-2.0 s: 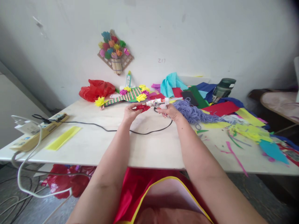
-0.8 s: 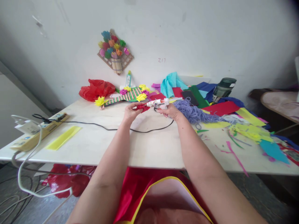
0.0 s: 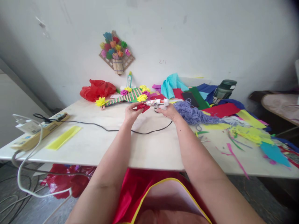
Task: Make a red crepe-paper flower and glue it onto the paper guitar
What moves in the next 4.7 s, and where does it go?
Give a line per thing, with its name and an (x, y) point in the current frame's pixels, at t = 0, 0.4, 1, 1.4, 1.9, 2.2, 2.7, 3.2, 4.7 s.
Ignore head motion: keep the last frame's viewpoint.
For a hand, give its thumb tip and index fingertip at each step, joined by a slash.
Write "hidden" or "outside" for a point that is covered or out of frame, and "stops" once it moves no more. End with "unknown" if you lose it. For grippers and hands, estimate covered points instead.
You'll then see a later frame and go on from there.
red crepe-paper flower: (143, 108) (143, 108) (142, 107) (137, 104) (139, 104) (141, 105) (144, 107) (144, 108) (145, 110)
white hot glue gun: (159, 103) (160, 103) (161, 103) (161, 103) (149, 113) (151, 113) (153, 116) stops
thin wooden stick: hidden hidden hidden hidden (166, 115) (165, 112) (163, 106) (156, 104) (154, 105)
left hand: (145, 109)/(142, 104) (145, 109)/(142, 104) (143, 108)/(141, 104) (137, 105)/(134, 101) (138, 105)/(135, 101) (141, 107)/(138, 102) (144, 110)/(141, 104) stops
right hand: (155, 110)/(157, 108) (155, 110)/(156, 108) (155, 110)/(160, 110) (156, 108)/(159, 110) (148, 118)/(146, 113) (155, 109)/(155, 109) (169, 111)/(166, 110) (158, 103)/(156, 103) (157, 103)/(156, 105)

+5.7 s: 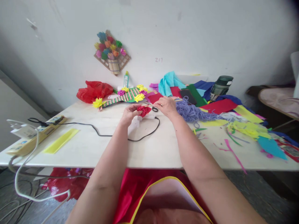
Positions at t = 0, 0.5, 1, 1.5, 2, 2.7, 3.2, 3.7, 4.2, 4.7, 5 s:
thin wooden stick: (151, 106) (151, 107) (151, 106) (151, 106) (151, 105) (151, 107) (151, 106) (153, 101) (149, 100) stops
left hand: (143, 112)/(141, 106) (144, 113)/(141, 105) (144, 112)/(142, 105) (144, 112)/(141, 103) (144, 112)/(141, 103) (143, 111)/(140, 102) (143, 111)/(140, 103) (139, 109)/(136, 101) (142, 109)/(140, 102) (142, 107)/(144, 105) (144, 109)/(143, 109)
right hand: (153, 104)/(153, 105) (153, 104)/(154, 106) (153, 104)/(154, 105) (152, 104)/(154, 105) (153, 104)/(155, 106) (152, 105)/(152, 107) (153, 103)/(153, 106) (156, 101)/(156, 103) (147, 104)/(150, 109) (149, 105)/(152, 109) (147, 107)/(151, 111)

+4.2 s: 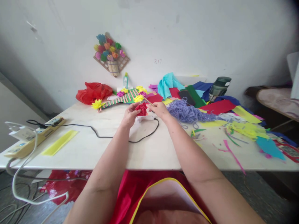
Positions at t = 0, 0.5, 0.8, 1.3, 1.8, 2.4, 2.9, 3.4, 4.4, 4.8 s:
red crepe-paper flower: (142, 110) (144, 112) (143, 114) (142, 114) (142, 115) stops
left hand: (141, 110)/(139, 104) (141, 108)/(143, 106) (143, 110)/(142, 110) (139, 109)/(138, 111) (141, 110)/(141, 112) (142, 112)/(143, 114) stops
right hand: (146, 105)/(150, 111) (148, 106)/(151, 110) (146, 108)/(150, 112) (146, 109)/(152, 113) (148, 104)/(149, 110) (146, 111)/(142, 111) (146, 112)/(141, 112) (150, 112)/(141, 112) stops

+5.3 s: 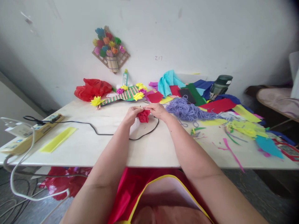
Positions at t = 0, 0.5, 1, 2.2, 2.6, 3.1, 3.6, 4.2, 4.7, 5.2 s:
right hand: (146, 109)/(141, 108) (146, 108)/(143, 109) (146, 107)/(143, 108) (145, 108)/(143, 108) (146, 109)/(145, 109) (145, 110)/(146, 110) (147, 111)/(146, 111) (147, 112)/(146, 113) (149, 109)/(145, 110) (149, 109)/(145, 110)

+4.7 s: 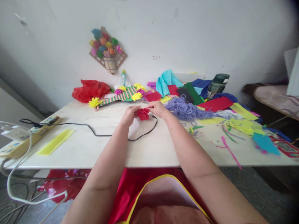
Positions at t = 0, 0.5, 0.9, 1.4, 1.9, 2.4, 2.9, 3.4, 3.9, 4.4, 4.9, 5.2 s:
left hand: (142, 106)/(141, 110) (141, 107)/(140, 110) (142, 111)/(141, 109) (143, 112)/(142, 109) stops

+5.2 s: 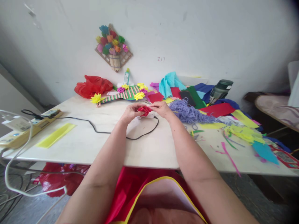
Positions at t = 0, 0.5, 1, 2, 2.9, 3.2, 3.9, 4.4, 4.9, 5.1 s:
red crepe-paper flower: (144, 111) (143, 110) (143, 109) (137, 105) (136, 105) stops
white hot glue gun: (150, 116) (150, 116) (150, 116) (150, 116) (152, 103) (156, 99) (153, 101) (152, 102) stops
left hand: (145, 114)/(145, 106) (144, 113)/(144, 106) (143, 112)/(143, 105) (138, 107)/(137, 101) stops
right hand: (148, 108)/(147, 108) (149, 108)/(146, 106) (150, 108)/(148, 107) (155, 109)/(154, 108) (154, 108)/(155, 107) (152, 106)/(155, 107) (149, 108)/(154, 110) (150, 110)/(150, 108) (149, 109)/(150, 106) (149, 109)/(150, 106)

